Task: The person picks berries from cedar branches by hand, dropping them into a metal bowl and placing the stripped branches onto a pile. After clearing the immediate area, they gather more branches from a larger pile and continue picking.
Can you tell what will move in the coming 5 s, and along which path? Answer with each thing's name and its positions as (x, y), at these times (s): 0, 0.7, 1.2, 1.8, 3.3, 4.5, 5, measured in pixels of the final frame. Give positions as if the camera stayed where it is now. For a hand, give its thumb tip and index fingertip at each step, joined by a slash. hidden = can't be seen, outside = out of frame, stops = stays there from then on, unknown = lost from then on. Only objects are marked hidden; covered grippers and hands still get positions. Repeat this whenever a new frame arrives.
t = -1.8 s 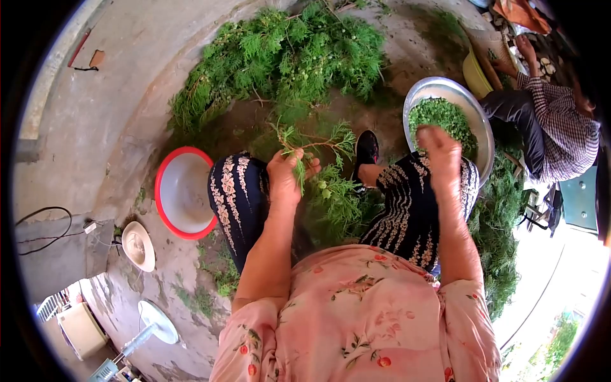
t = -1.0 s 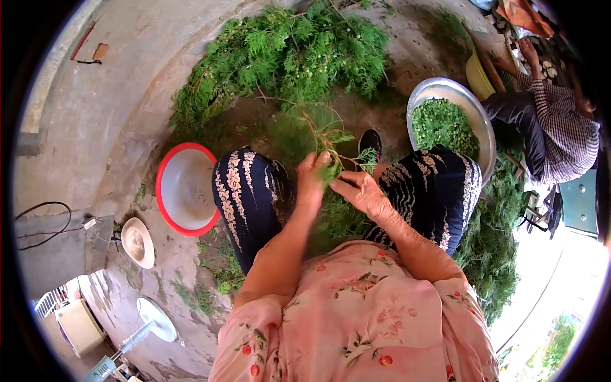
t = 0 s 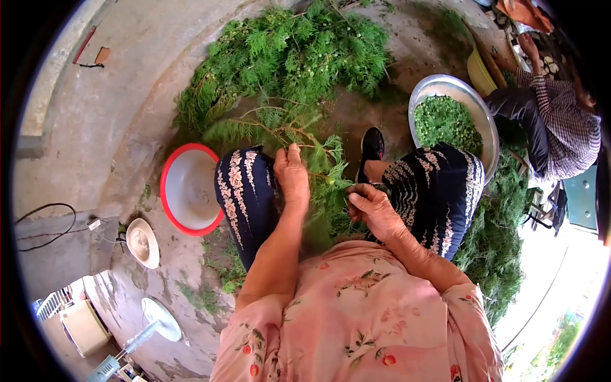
green cedar branch: (304, 153) (303, 149) (306, 144) (303, 140) (293, 131) (310, 138) (308, 143)
left hand: (294, 143)/(296, 159) (299, 147)/(301, 160) (301, 141)/(307, 148) (302, 142)/(304, 155) (315, 137)/(314, 146) (308, 143)/(316, 143) (298, 136)/(311, 133)
right hand: (352, 194)/(350, 195) (357, 190)/(357, 180) (476, 130)/(485, 119) (320, 188)/(330, 179) (383, 230)/(390, 227) (325, 196)/(326, 185) (351, 171)/(345, 167)

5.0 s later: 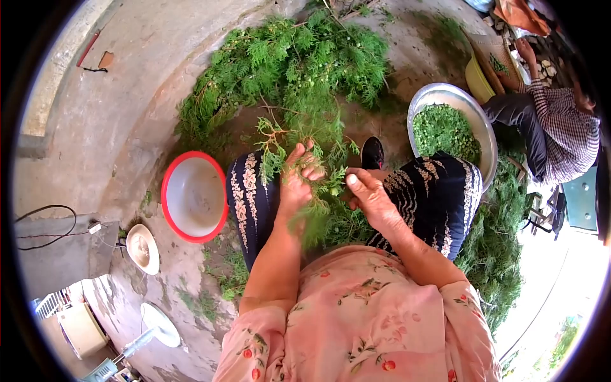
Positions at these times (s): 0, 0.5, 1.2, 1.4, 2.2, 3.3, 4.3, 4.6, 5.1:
green cedar branch: (307, 153) (300, 148) (300, 156) (299, 156) (300, 160) (293, 148) (290, 150) (282, 146) (294, 150)
left hand: (298, 146)/(311, 143) (286, 143)/(299, 143) (285, 142)/(296, 140) (285, 140)/(297, 139) (292, 147)/(303, 146) (273, 138)/(283, 140) (275, 142)/(288, 137) (269, 135)/(283, 133) (279, 141)/(286, 153)
right hand: (350, 180)/(344, 176) (361, 190)/(359, 186) (345, 209)/(339, 196) (322, 204)/(322, 193) (349, 235)/(352, 240) (334, 249)/(336, 248) (329, 211)/(332, 208) (362, 201)/(359, 197) (320, 189)/(321, 182)

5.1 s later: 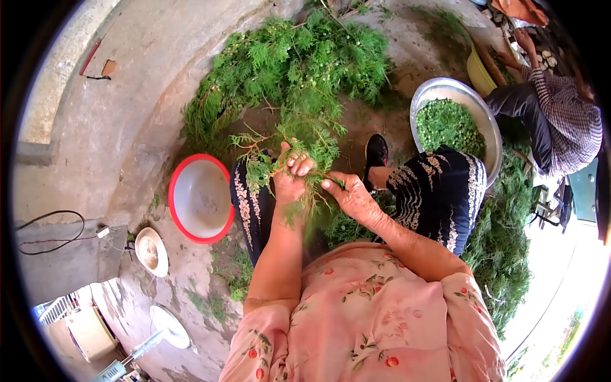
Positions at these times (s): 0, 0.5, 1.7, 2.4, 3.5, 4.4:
green cedar branch: (296, 148) (282, 145) (275, 138) (315, 149) (318, 140) (424, 142)
left hand: (281, 140)/(288, 151) (267, 136)/(279, 138) (260, 135)/(272, 133) (297, 134)/(303, 133) (303, 118)/(314, 121) (381, 170)/(383, 152)
right hand: (322, 186)/(324, 179) (400, 202)/(402, 203) (336, 225)/(346, 226) (368, 225)/(375, 227) (383, 219)/(389, 222) (440, 133)/(435, 136)

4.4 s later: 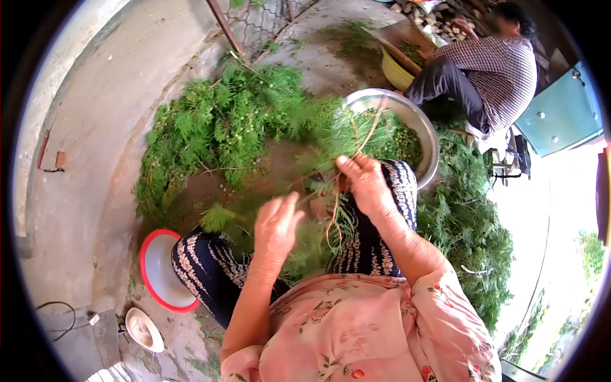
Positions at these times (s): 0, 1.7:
left hand: (299, 210)/(294, 195) outside
right hand: (341, 158)/(339, 162) (301, 224)/(293, 223)

